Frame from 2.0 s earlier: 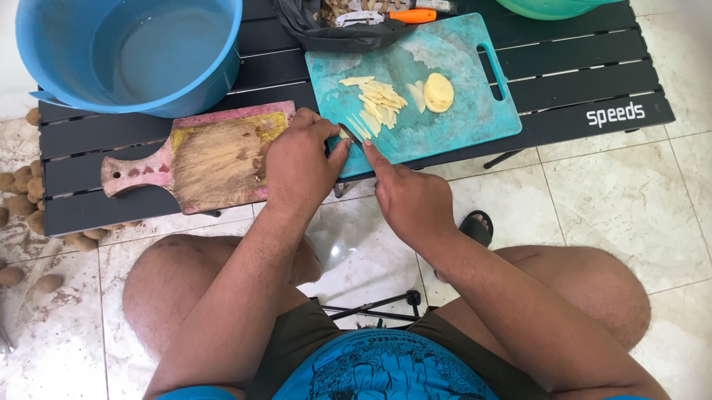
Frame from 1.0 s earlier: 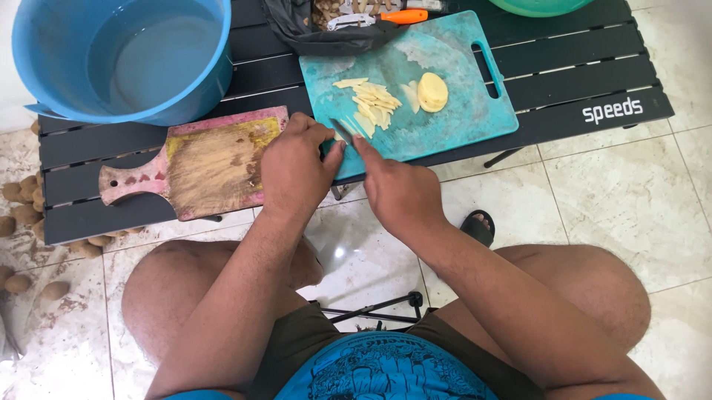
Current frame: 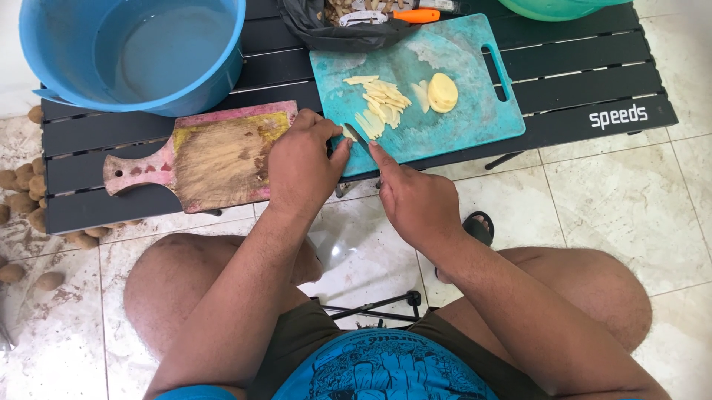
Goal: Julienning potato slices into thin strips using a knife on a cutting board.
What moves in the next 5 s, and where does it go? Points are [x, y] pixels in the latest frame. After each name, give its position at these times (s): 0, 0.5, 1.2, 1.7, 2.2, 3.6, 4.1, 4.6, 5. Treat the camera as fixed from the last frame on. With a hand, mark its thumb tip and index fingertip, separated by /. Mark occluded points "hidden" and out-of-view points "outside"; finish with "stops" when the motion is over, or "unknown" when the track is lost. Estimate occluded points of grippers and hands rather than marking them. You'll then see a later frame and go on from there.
orange-handled knife: [365, 146] [361, 145] [350, 135] [359, 128] [362, 143] stops
right hand: [389, 180]/[372, 144] [386, 180]/[369, 144] [374, 170]/[358, 137] [380, 164]/[367, 130] [387, 178]/[370, 145] stops

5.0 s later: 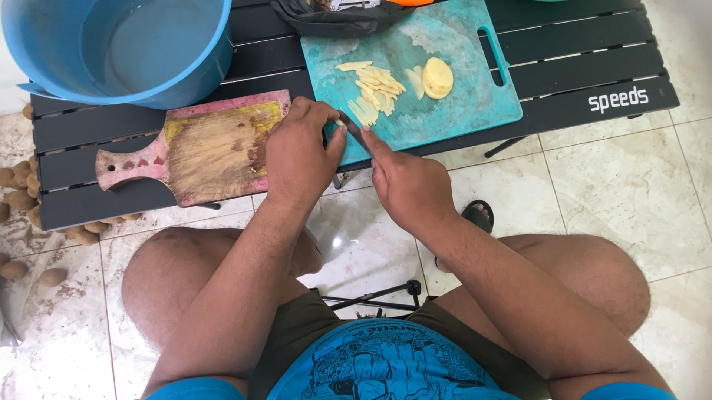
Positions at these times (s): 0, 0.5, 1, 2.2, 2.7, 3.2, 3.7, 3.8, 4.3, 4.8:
orange-handled knife: [357, 132] [358, 132] [358, 133] [359, 134] [359, 134] [358, 135] [360, 131] [359, 133] [358, 138] [378, 123]
right hand: [380, 165]/[366, 131] [380, 167]/[366, 131] [381, 169]/[368, 134] [381, 171]/[368, 135] [381, 172]/[368, 134] [387, 172]/[366, 138] [389, 169]/[366, 132] [387, 172]/[364, 134] [387, 175]/[367, 138] [398, 163]/[380, 121]

